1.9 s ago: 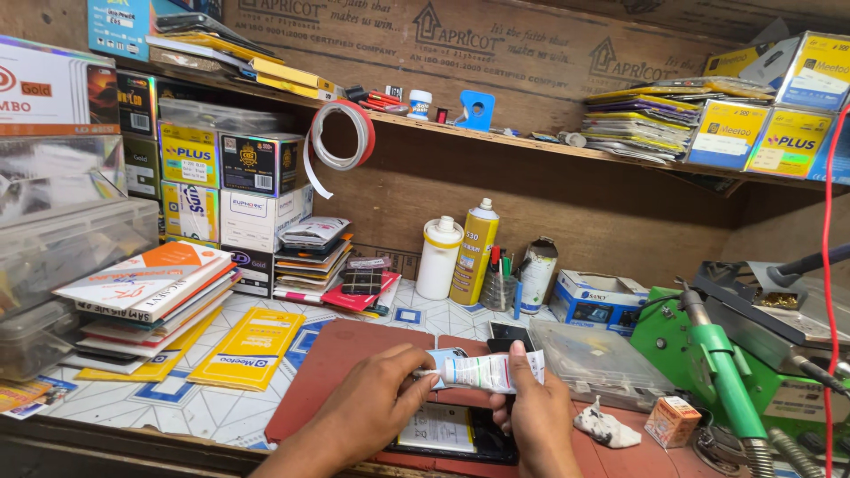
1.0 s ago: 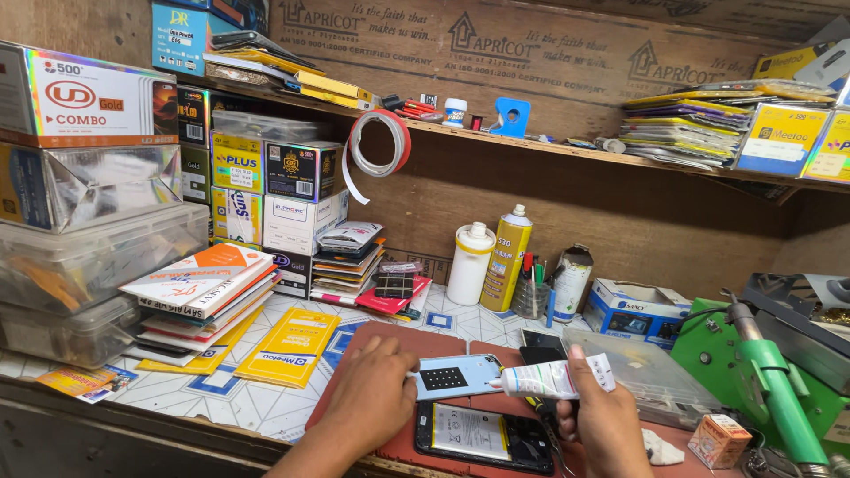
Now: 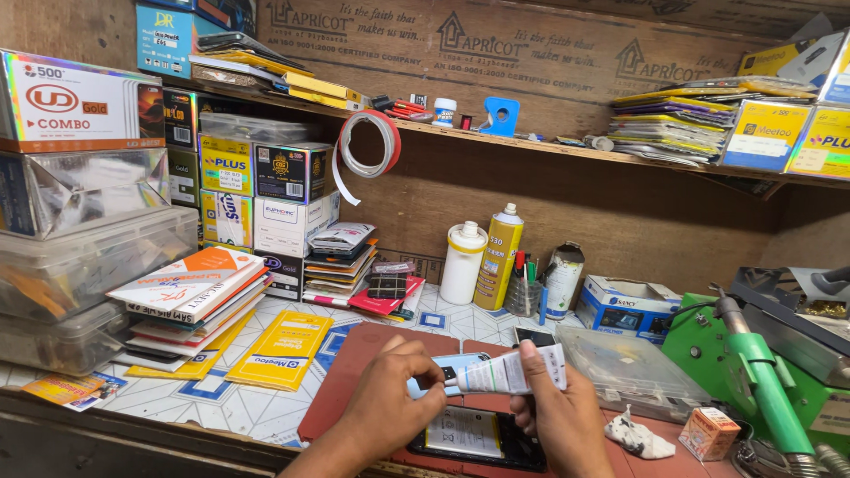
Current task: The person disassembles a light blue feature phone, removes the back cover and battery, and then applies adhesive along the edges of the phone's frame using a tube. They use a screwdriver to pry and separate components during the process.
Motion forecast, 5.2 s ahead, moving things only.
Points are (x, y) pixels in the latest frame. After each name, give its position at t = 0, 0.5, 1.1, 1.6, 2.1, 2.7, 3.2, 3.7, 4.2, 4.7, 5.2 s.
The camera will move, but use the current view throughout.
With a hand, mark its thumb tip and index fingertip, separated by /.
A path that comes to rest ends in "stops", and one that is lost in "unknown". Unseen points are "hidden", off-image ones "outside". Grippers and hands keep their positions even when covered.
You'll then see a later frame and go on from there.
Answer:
white adhesive tube: (509, 373) (509, 371) (543, 360) (558, 368) (561, 366) (568, 366) (569, 364) (594, 364) (591, 369) (574, 375) (549, 379)
black smartphone body: (475, 437) (475, 437) (475, 437) (475, 437) (475, 437) (475, 437) (480, 433) (467, 393) (463, 395) (467, 402) (468, 410)
left hand: (438, 389)/(437, 387) (440, 386)/(433, 386) (428, 372)/(410, 377) (428, 371)/(408, 385) (439, 412)/(423, 409) (437, 416)/(427, 380) (468, 465)/(449, 416) (448, 381)/(437, 381) (438, 399)/(429, 379) (428, 399)/(432, 390) (427, 409)/(431, 398)
right hand: (528, 347)/(513, 377) (517, 358)/(514, 379) (551, 346)/(549, 366) (563, 350)/(567, 372) (567, 350)/(568, 366) (578, 348)/(575, 365) (578, 349)/(576, 365) (617, 351)/(584, 357) (587, 345)/(567, 353) (570, 348)/(550, 365) (541, 352)/(522, 371)

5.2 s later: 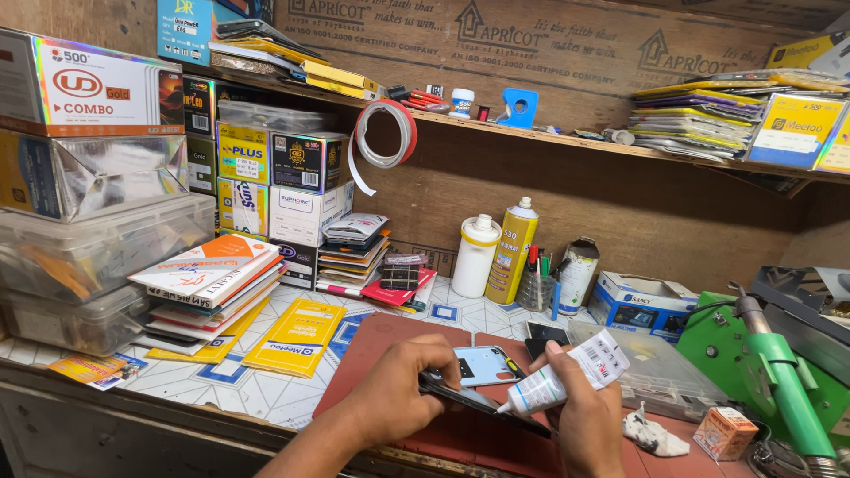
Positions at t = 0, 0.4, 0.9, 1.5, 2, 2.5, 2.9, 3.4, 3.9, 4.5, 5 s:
white adhesive tube: (566, 376) (554, 378) (557, 378) (561, 377) (570, 376) (574, 375) (587, 373) (583, 376) (589, 376) (605, 375) (610, 372)
black smartphone body: (483, 404) (480, 407) (483, 407) (480, 407) (477, 403) (484, 415) (487, 401) (486, 406) (481, 406) (481, 395) (480, 386)
left hand: (442, 402)/(446, 390) (445, 409)/(448, 396) (440, 407)/(446, 395) (436, 407)/(441, 396) (427, 407)/(433, 396) (475, 434)/(472, 396) (465, 408)/(459, 406) (460, 410)/(455, 412) (458, 409)/(452, 409) (451, 398)/(458, 395) (450, 382)/(460, 380)
right hand: (557, 349)/(538, 367) (546, 349)/(526, 367) (548, 349)/(528, 369) (554, 348)/(533, 369) (560, 347)/(541, 370) (563, 347)/(546, 369) (576, 346)/(559, 367) (570, 348)/(553, 370) (578, 349)/(561, 368) (598, 346)/(578, 364) (604, 345)/(581, 361)

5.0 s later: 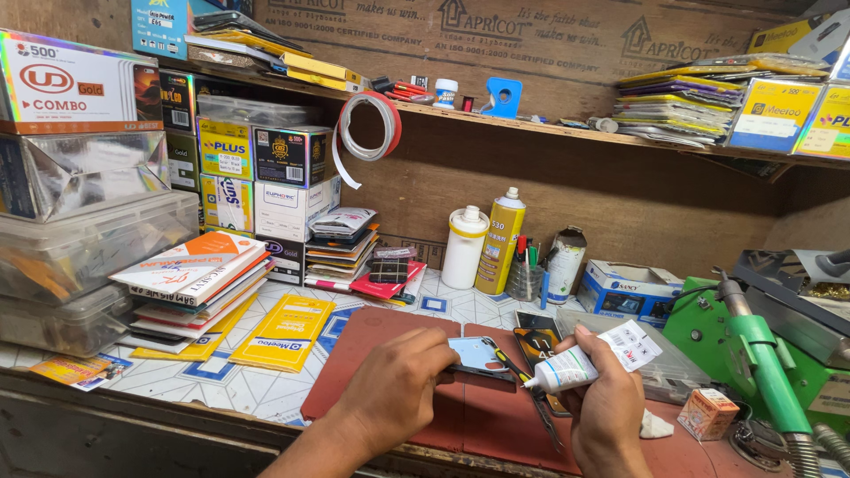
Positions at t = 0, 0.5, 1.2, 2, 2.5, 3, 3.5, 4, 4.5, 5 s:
white adhesive tube: (594, 358) (594, 360) (598, 361) (601, 362) (585, 351) (568, 349) (577, 357) (574, 354) stops
black smartphone body: (465, 376) (468, 371) (470, 367) (469, 364) (454, 352) (435, 368) (436, 388) stops
left hand: (436, 373)/(446, 371) (431, 370)/(448, 365) (433, 367)/(449, 359) (433, 370)/(447, 357) (444, 352)/(448, 332) (429, 352)/(435, 328) (428, 379)/(444, 359) stops
right hand: (588, 332)/(565, 348) (587, 332)/(564, 349) (594, 334)/(569, 349) (596, 335)/(572, 352) (588, 323)/(557, 335) (577, 322)/(545, 336) (573, 330)/(556, 348) (571, 327)/(552, 343) (573, 329)/(552, 342) (566, 327)/(546, 346)

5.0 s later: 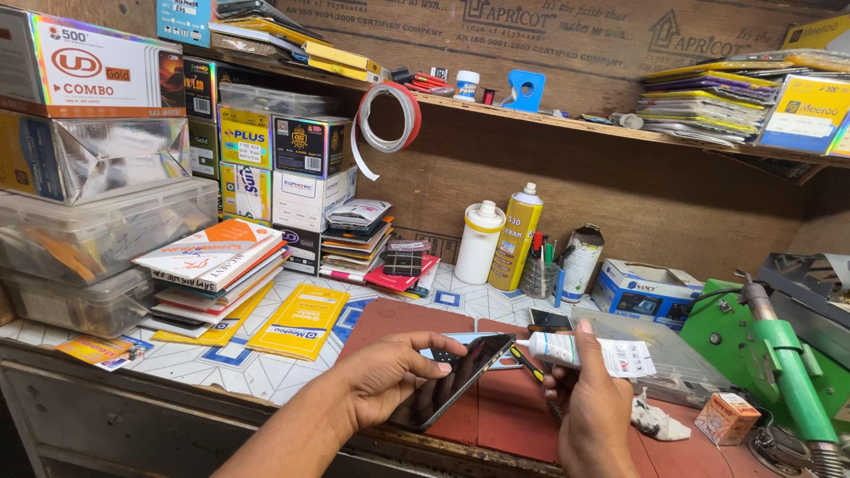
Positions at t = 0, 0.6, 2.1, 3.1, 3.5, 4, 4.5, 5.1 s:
white adhesive tube: (588, 353) (580, 353) (561, 352) (550, 356) (549, 356) (558, 356) stops
black smartphone body: (453, 381) (453, 378) (451, 371) (451, 363) (449, 359) (446, 353) (451, 346) (447, 344)
left hand: (444, 371)/(461, 352) (444, 368)/(459, 350) (444, 361)/(457, 344) (439, 356)/(451, 335) (438, 351)/(447, 330) (433, 345)/(442, 327) (433, 341)/(438, 322) (426, 341)/(396, 312)
right hand: (586, 327)/(564, 345) (576, 327)/(556, 346) (554, 329)/(533, 346) (543, 331)/(519, 351) (543, 332)/(519, 350) (550, 330)/(524, 347) (555, 329)/(528, 344) (557, 328)/(531, 343)

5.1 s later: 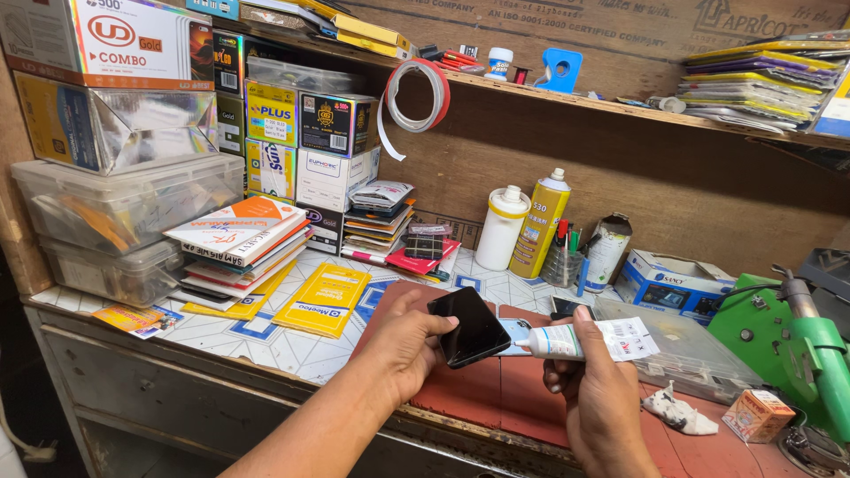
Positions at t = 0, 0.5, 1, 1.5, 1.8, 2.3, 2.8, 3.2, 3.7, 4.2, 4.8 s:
left hand: (448, 323)/(418, 293) (450, 319)/(439, 302) (450, 316)/(443, 305) (445, 312)/(426, 307) (444, 309)/(418, 305) (442, 307)/(414, 305) (430, 304)/(415, 306) (428, 302)/(420, 306) (430, 302)/(416, 305) (432, 303)/(411, 305) (436, 304)/(424, 299)

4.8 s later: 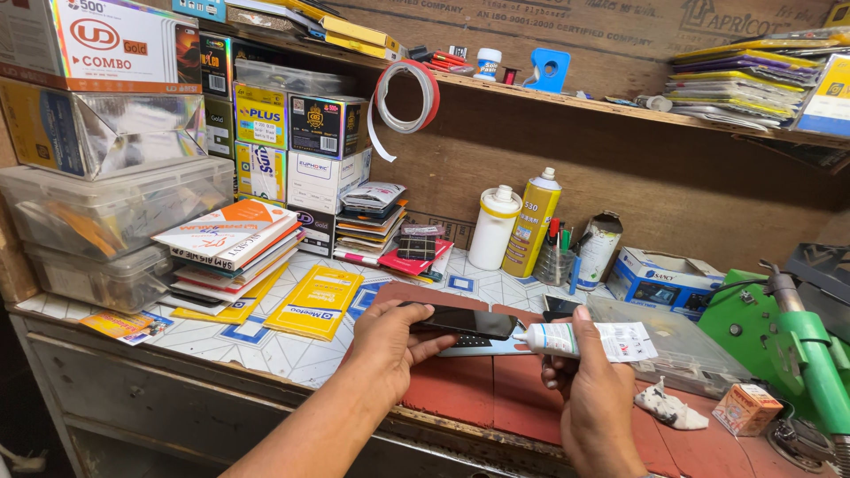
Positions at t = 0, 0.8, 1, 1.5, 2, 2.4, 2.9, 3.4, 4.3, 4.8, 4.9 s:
white adhesive tube: (588, 341) (591, 343) (593, 344) (597, 345) (595, 345) (593, 344) (592, 345) (592, 346) (635, 345) (565, 339) (562, 347)
black smartphone body: (457, 321) (458, 322) (460, 322) (464, 321) (469, 323) (471, 323) (473, 323) (473, 326) (489, 389) stops
left hand: (427, 307)/(415, 302) (429, 309)/(411, 300) (431, 309)/(408, 299) (429, 307)/(407, 301) (427, 304)/(420, 307) (430, 307)/(428, 313) (437, 309)/(433, 315) (447, 312)/(443, 315) (456, 359)/(459, 346) (444, 342)/(441, 343) (433, 330)/(429, 330)
right hand: (584, 311)/(557, 331) (585, 313)/(557, 332) (586, 314)/(560, 333) (592, 317)/(570, 336) (590, 317)/(564, 333) (589, 316)/(561, 335) (587, 317)/(558, 331) (586, 316)/(558, 333) (633, 317)/(609, 332) (560, 319)/(540, 334) (556, 321)/(535, 333)

